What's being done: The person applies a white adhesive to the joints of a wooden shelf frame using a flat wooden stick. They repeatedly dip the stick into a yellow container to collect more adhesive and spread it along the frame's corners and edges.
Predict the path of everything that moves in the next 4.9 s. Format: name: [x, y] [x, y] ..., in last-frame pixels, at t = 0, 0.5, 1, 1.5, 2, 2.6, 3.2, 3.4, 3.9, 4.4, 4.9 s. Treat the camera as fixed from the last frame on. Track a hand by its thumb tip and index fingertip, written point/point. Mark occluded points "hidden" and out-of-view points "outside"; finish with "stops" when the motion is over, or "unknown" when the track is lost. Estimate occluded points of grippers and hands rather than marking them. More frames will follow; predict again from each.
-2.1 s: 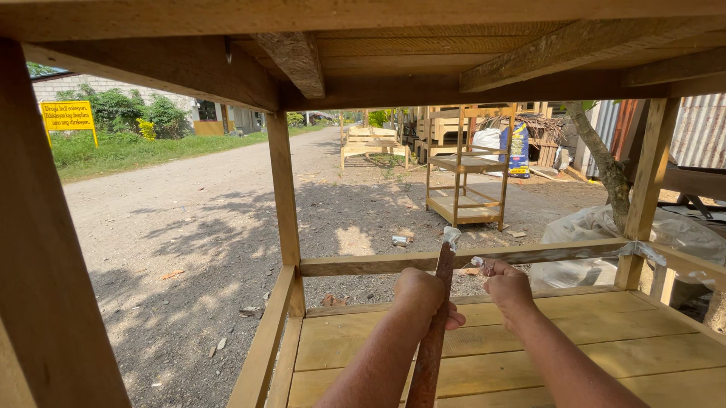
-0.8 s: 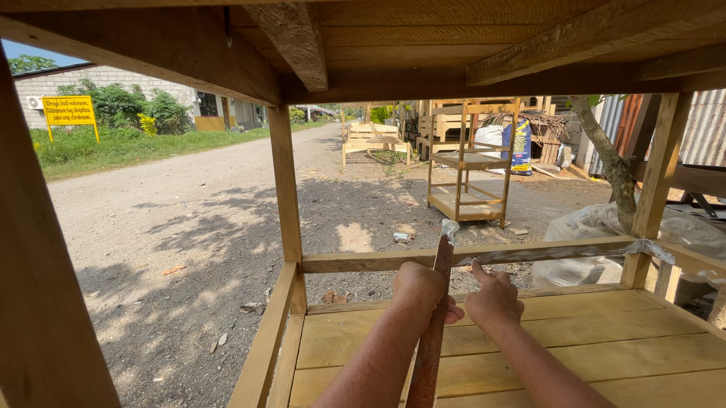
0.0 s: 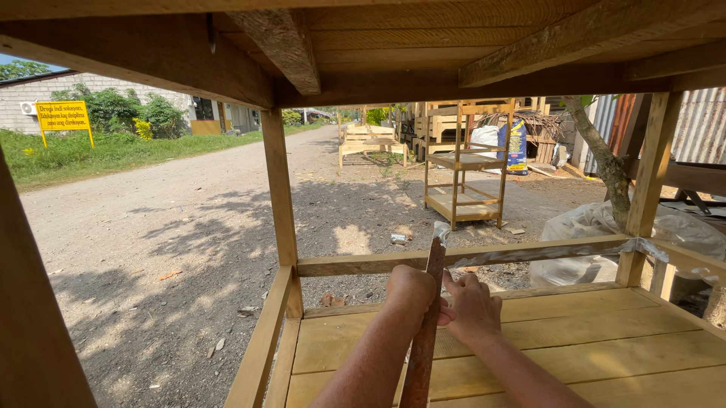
flat reddish-brown wooden stick: [428, 323] [427, 322] [427, 324] [427, 325] [427, 328] [427, 328] [427, 330] [427, 330] [423, 334] [426, 348] [439, 406]
left hand: [428, 280]/[433, 287] [425, 286]/[433, 292] [428, 287]/[434, 294] [426, 288]/[431, 296] [426, 288]/[434, 298] [422, 289]/[434, 301] [425, 290]/[434, 301] [424, 292]/[435, 302] [425, 293]/[433, 304] [429, 304]/[437, 312] [438, 367]/[449, 370]
right hand: [441, 308]/[445, 273] [439, 304]/[447, 269] [436, 307]/[445, 274] [434, 304]/[447, 273] [473, 297]/[483, 265] [475, 298]/[476, 262] [487, 300]/[482, 263] [504, 299]/[501, 264] [469, 310]/[462, 269] [478, 287]/[478, 252] [502, 307]/[493, 305]

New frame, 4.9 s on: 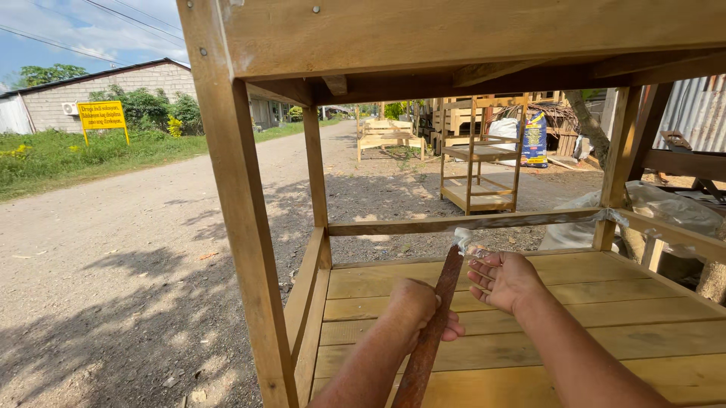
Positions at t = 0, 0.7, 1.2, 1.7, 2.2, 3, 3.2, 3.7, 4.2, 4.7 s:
flat reddish-brown wooden stick: [434, 326] [408, 359] [389, 340] [397, 343] [404, 345] [422, 351] [425, 355] [409, 346] [384, 326] [381, 300]
left hand: [435, 298]/[443, 303] [402, 332]/[417, 335] [383, 320]/[396, 323] [386, 321]/[405, 327] [396, 318]/[414, 324] [417, 319]/[434, 318] [422, 319]/[437, 318] [406, 311]/[418, 307] [380, 301]/[387, 301] [375, 280]/[380, 276]
right hand: [487, 260]/[481, 259] [464, 266]/[462, 265] [433, 271]/[425, 236] [452, 287]/[421, 253] [457, 320]/[425, 278] [477, 287]/[466, 252] [482, 286]/[473, 249] [480, 280]/[463, 252] [436, 256]/[415, 235] [429, 243]/[411, 232]

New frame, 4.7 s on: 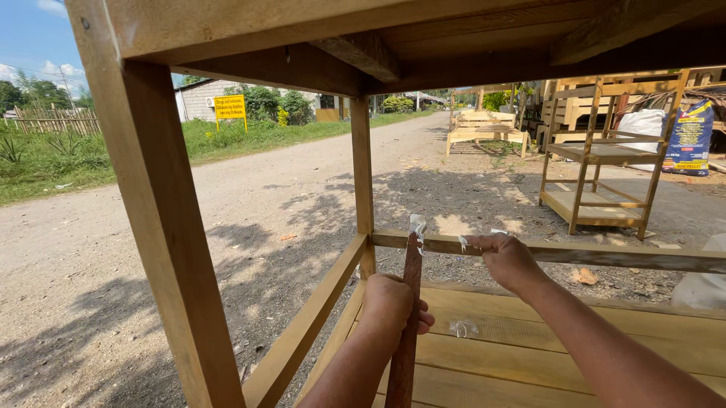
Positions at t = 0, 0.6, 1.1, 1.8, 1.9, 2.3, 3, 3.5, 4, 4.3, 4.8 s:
flat reddish-brown wooden stick: [407, 320] [423, 317] [416, 314] [408, 318] [409, 316] [404, 315] [400, 313] [402, 314] [402, 313] stops
left hand: [403, 294]/[412, 290] [418, 302]/[426, 298] [412, 300]/[422, 293] [401, 302]/[413, 296] [401, 301]/[412, 293] [398, 301]/[410, 293] [394, 298]/[405, 290] stops
right hand: [487, 256]/[466, 239] [489, 280]/[458, 254] [486, 280]/[452, 260] [482, 281]/[449, 252] [479, 281]/[445, 252] [473, 281]/[444, 246] [456, 283]/[426, 252] [482, 286]/[467, 249] [454, 285]/[437, 251] [449, 278]/[435, 246] [444, 277]/[425, 248]

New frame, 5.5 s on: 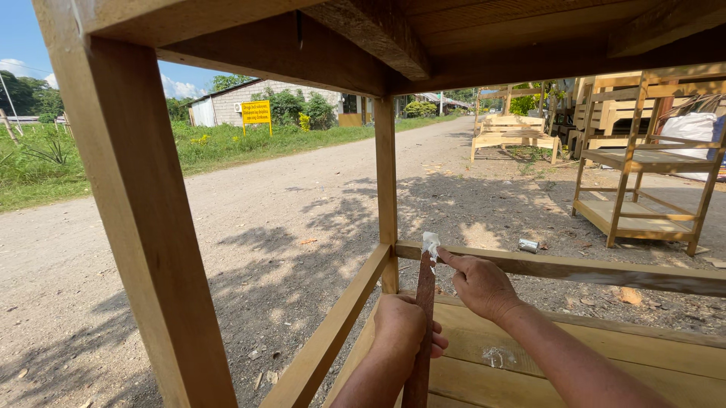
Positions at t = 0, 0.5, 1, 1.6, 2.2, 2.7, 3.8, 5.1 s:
left hand: [415, 313]/[422, 306] [409, 310]/[410, 301] [409, 308]/[417, 300] [407, 306]/[414, 301] stops
right hand: [456, 269]/[437, 242] [468, 278]/[452, 250] [481, 289]/[451, 253] [477, 292]/[449, 262] [446, 265]/[439, 241] [447, 277]/[437, 243] [461, 291]/[447, 243] [456, 267]/[438, 251]

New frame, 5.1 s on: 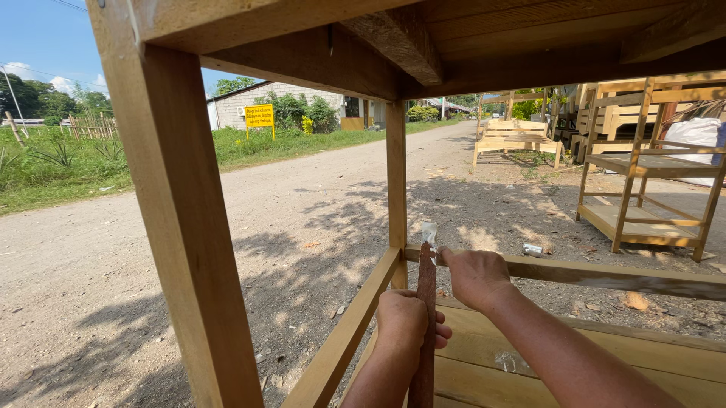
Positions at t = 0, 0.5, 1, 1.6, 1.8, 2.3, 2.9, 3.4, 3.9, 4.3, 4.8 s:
flat reddish-brown wooden stick: [425, 326] [424, 327] [427, 329] [443, 336] [446, 337] [439, 332] [431, 332] [437, 334] stops
left hand: [414, 308]/[426, 305] [415, 310]/[418, 300] [417, 312]/[425, 306] [439, 311]/[455, 314] [442, 310]/[458, 314] [434, 301]/[448, 306] [428, 301]/[442, 306] [432, 306]/[448, 312] stops
right hand: [465, 271]/[447, 255] [461, 286]/[461, 253] [480, 297]/[447, 265] [550, 314]/[522, 269] [550, 308]/[526, 267] [562, 311]/[537, 261] [565, 314]/[545, 268] [522, 312]/[513, 268] [555, 309]/[553, 263] [539, 295]/[542, 249] [537, 290]/[524, 260]

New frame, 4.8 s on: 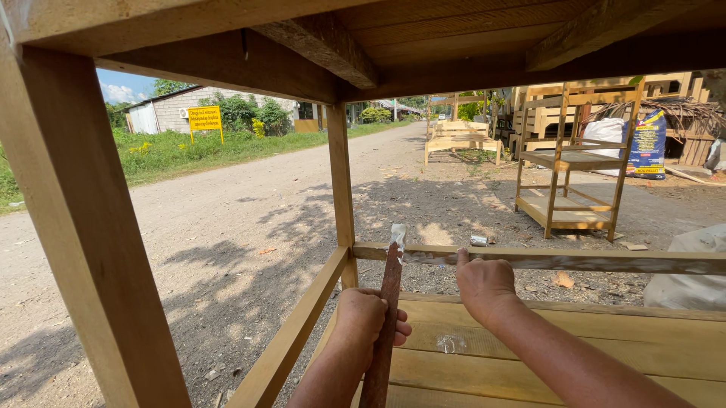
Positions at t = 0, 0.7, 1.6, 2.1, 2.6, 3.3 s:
left hand: [379, 299]/[393, 303] [379, 299]/[394, 304] [369, 301]/[376, 298] stops
right hand: [475, 275]/[463, 249] [497, 281]/[484, 247] [393, 275]/[391, 250] [429, 295]/[416, 247] [417, 291]/[409, 249] [453, 301]/[436, 256]

